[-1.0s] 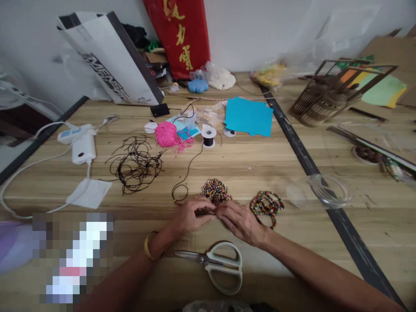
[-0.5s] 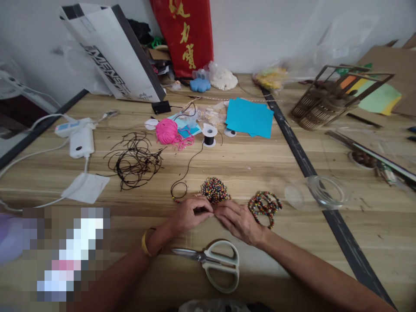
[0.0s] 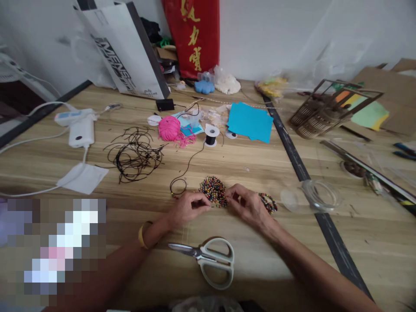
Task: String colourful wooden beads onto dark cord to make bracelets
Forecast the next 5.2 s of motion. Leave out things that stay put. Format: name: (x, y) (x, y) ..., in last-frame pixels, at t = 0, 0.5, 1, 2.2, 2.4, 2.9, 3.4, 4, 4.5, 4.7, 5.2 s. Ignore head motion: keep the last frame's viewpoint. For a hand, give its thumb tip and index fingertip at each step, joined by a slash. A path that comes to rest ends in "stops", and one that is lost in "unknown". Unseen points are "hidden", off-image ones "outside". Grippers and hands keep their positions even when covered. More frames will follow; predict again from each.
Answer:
right hand: (228, 199)/(226, 200) (219, 207)/(217, 207) (218, 211)/(213, 210) (216, 212)/(212, 211) stops

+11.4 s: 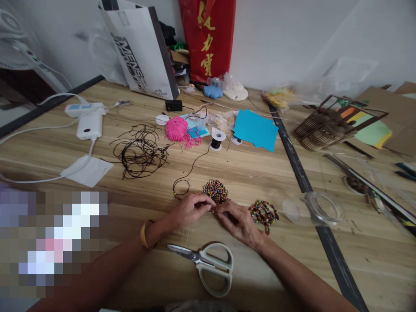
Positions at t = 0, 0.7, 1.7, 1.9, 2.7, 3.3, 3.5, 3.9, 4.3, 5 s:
right hand: (220, 216)/(217, 217) (225, 206)/(222, 205) (220, 214)/(216, 214) stops

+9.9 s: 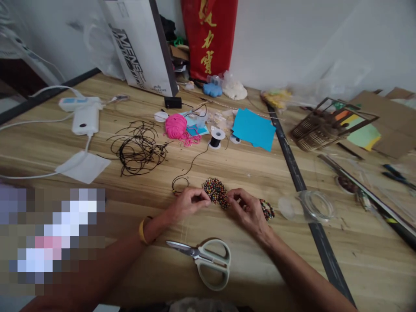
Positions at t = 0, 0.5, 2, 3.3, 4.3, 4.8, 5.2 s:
thin beading cord: (210, 201) (206, 194) (211, 207) stops
left hand: (210, 203)/(209, 205) (209, 196)/(205, 199) (208, 210)/(210, 211) stops
right hand: (230, 200)/(227, 199) (231, 209)/(229, 210) (219, 211)/(218, 213) (218, 211)/(214, 214) (218, 211)/(215, 211) stops

